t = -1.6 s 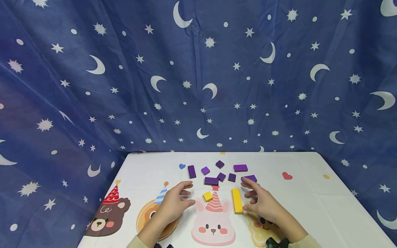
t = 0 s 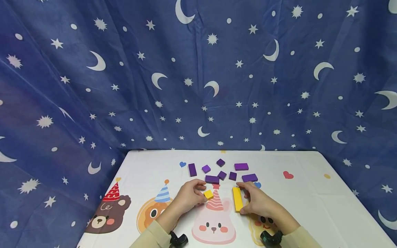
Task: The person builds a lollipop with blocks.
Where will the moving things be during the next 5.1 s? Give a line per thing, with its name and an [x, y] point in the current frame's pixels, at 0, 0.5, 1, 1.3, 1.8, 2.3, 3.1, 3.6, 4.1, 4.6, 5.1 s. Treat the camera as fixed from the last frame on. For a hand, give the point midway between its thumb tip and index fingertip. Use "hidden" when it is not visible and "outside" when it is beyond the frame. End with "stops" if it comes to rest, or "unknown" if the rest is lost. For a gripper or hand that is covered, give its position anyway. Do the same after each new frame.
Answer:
small yellow square block: [208, 194] [208, 194] [208, 194] [209, 195] [208, 194] [210, 193] [213, 191] [216, 191] [218, 192] [219, 194] [219, 195]
long yellow block: [238, 199] [238, 199] [237, 200] [237, 200] [236, 201] [232, 206] [223, 213] stops
left hand: [206, 192] [206, 193] [207, 194] [208, 195] [208, 196] [209, 195] [213, 193] [215, 193] [217, 194] stops
right hand: [237, 198] [236, 200] [236, 201] [235, 201] [234, 202] [229, 206] [220, 215] stops

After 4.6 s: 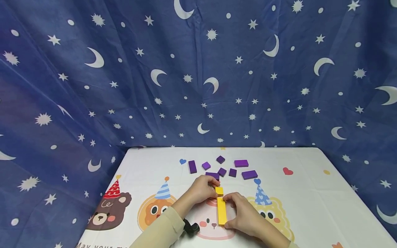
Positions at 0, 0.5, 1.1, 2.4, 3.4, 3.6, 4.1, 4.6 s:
left hand: [218, 191] [219, 190] [219, 190] [218, 192] [218, 195] [218, 198] [220, 200] [221, 202]
right hand: [221, 213] [221, 213] [221, 213] [222, 210] [223, 209] [223, 208] [224, 206] [225, 203]

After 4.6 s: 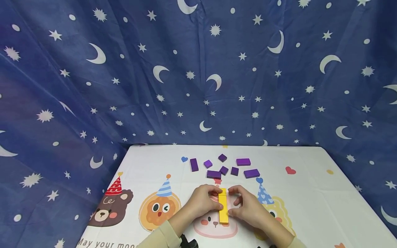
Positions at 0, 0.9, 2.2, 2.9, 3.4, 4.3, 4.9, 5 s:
right hand: [226, 201] [232, 188] [224, 176] [219, 172] [216, 173] [218, 176] stops

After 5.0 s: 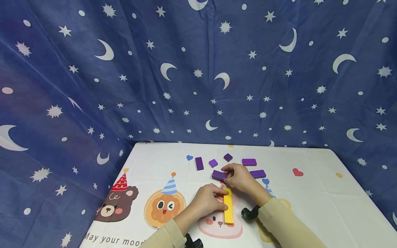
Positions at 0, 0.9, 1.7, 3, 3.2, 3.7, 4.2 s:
purple rectangular block: [220, 176] [226, 181] stops
right hand: [222, 176] [229, 181] stops

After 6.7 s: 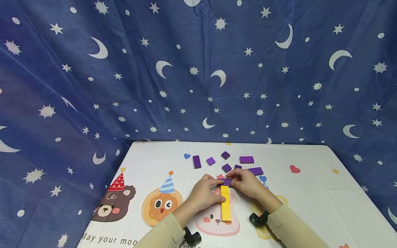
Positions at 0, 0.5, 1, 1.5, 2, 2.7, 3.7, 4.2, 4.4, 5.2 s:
small dark purple square block: [238, 167] [238, 167] [238, 167] [238, 167] [238, 167] [238, 167] [237, 168] [237, 169] [237, 169] [230, 170]
right hand: [228, 180] [229, 179] [230, 177] [234, 174] [238, 170] [241, 166] [239, 169] [239, 170] [239, 170] [232, 171]

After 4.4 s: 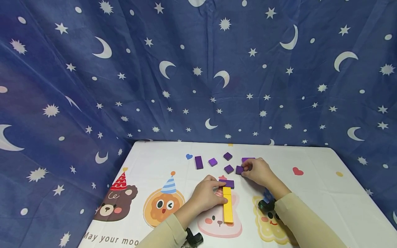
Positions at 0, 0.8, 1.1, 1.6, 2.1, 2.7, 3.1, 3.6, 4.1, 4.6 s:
small dark purple square block: [239, 170] [232, 172] [228, 172] [224, 174] [223, 175] stops
right hand: [241, 171] [234, 173] [230, 173] [226, 175] [225, 176] stops

